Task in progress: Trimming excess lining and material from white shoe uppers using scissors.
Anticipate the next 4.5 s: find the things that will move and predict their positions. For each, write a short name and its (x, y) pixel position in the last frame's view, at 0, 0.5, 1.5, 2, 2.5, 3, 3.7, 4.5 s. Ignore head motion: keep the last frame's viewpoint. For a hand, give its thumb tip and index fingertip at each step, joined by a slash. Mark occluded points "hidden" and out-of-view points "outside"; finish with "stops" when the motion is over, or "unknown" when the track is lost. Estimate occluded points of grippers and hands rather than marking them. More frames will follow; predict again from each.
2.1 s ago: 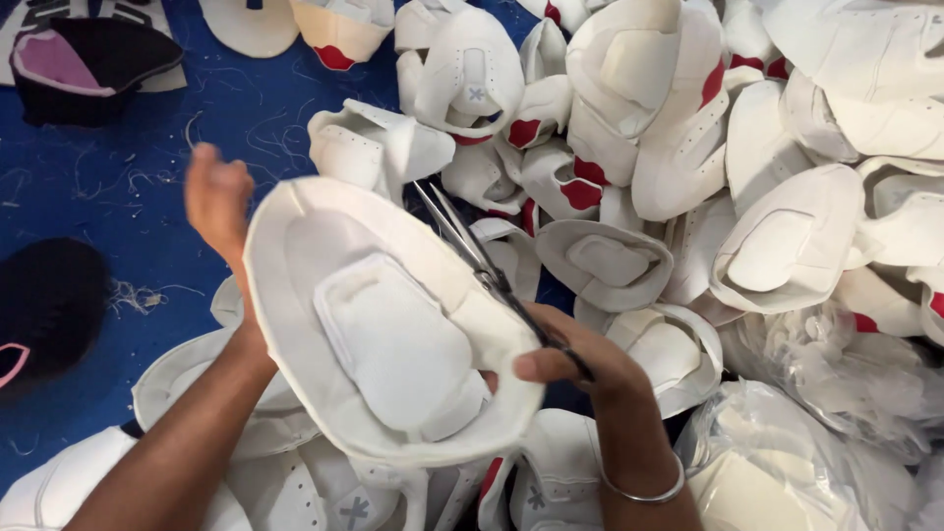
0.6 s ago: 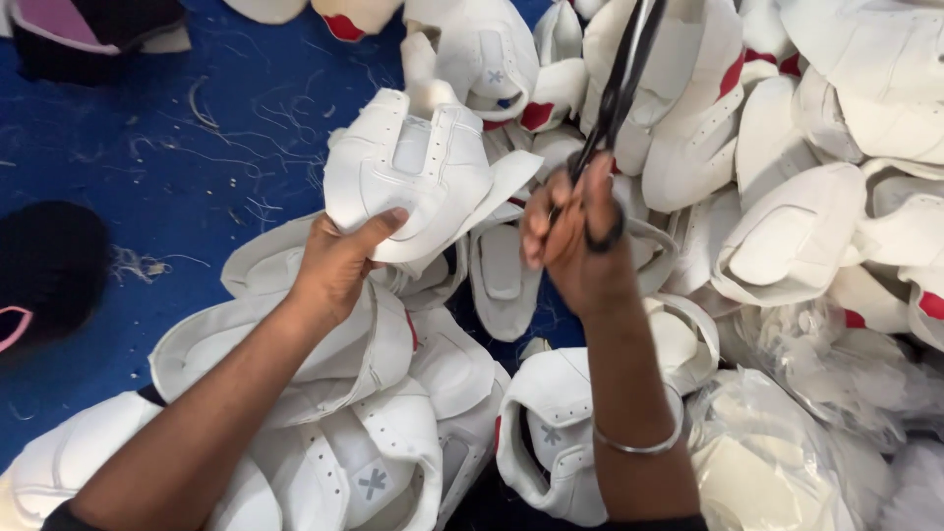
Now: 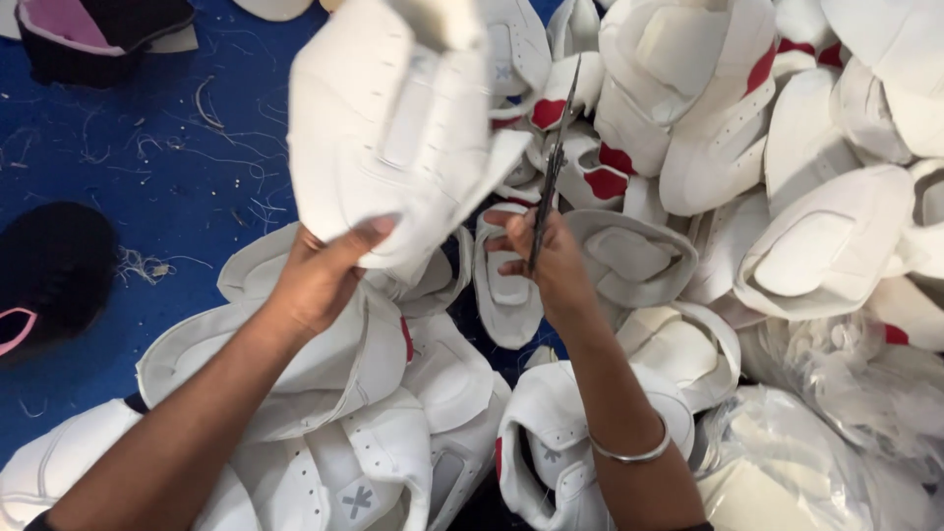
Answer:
black-handled scissors: (555, 165) (499, 190) (482, 212) (428, 240) (423, 237) (429, 234) (437, 230) (438, 231)
white shoe upper: (391, 125) (366, 126) (351, 107) (333, 108) (330, 114) (341, 121) (373, 144) (375, 153)
white shoe upper with red heel: hidden (434, 212) (437, 212) (474, 231) stops
left hand: (386, 225)/(380, 185) (331, 182)/(345, 162) (308, 173)/(322, 143) (331, 196)/(314, 144) (342, 199)/(329, 153) (357, 208)/(344, 158) (357, 222)/(359, 173) (341, 220)/(341, 168)
right hand: (519, 217)/(516, 217) (492, 237)/(484, 252) (517, 251)/(474, 292) (422, 311)/(448, 307) (428, 303)/(464, 304) (448, 295)/(468, 294) (418, 293)/(475, 293) (438, 280)/(489, 281)

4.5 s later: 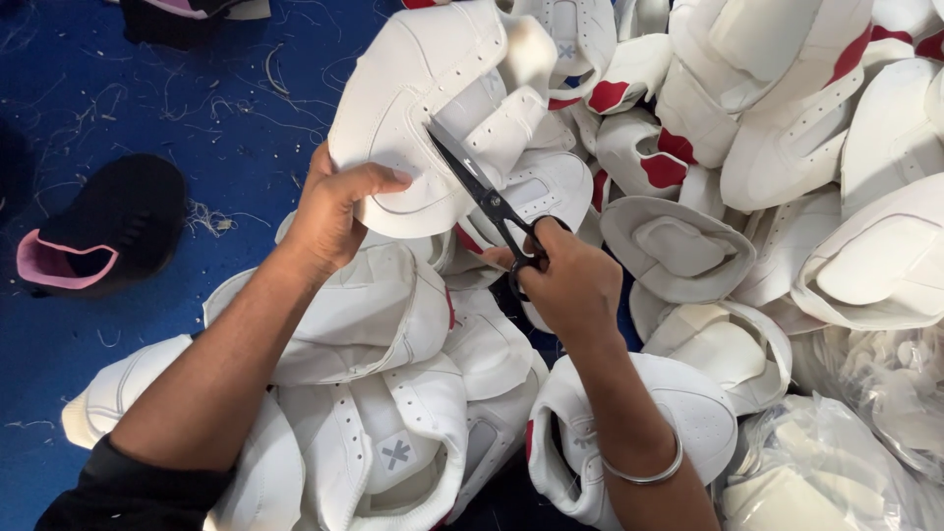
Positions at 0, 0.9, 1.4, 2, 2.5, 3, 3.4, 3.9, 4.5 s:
black-handled scissors: (491, 204) (568, 180) (645, 190) (528, 211) (477, 207) (480, 204) (465, 218) (452, 226) (588, 192)
white shoe upper: (435, 118) (468, 106) (536, 168) (440, 112) (393, 80) (404, 88) (401, 89) (403, 92) (449, 110)
left hand: (398, 184)/(400, 132) (438, 217)/(432, 138) (463, 192)/(438, 142) (394, 142)/(399, 136) (351, 121)/(359, 111) (360, 127)/(367, 118) (396, 153)/(390, 116) (371, 130)/(380, 118) (430, 192)/(427, 143)
right hand: (487, 253)/(539, 259) (538, 247)/(532, 245) (564, 249)/(547, 228) (505, 242)/(513, 239) (483, 266)/(517, 252) (492, 258)/(526, 263) (463, 289)/(492, 287) (499, 265)/(478, 307) (541, 241)/(521, 232)

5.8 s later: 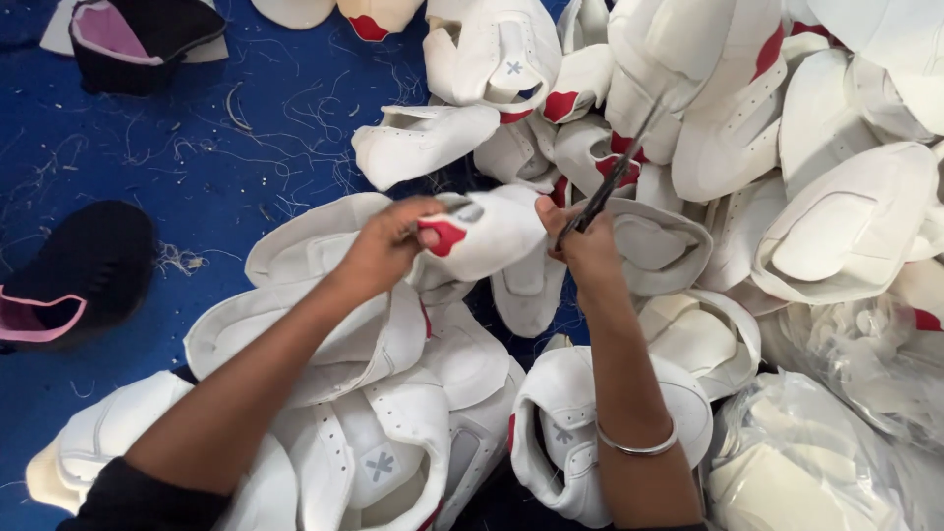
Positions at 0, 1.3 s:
black-handled scissors: (611, 180) (578, 172)
white shoe upper with red heel: (484, 233) (403, 87)
left hand: (431, 245)/(443, 220) (247, 133)/(301, 121)
right hand: (549, 206)/(558, 227) (537, 212)/(529, 227)

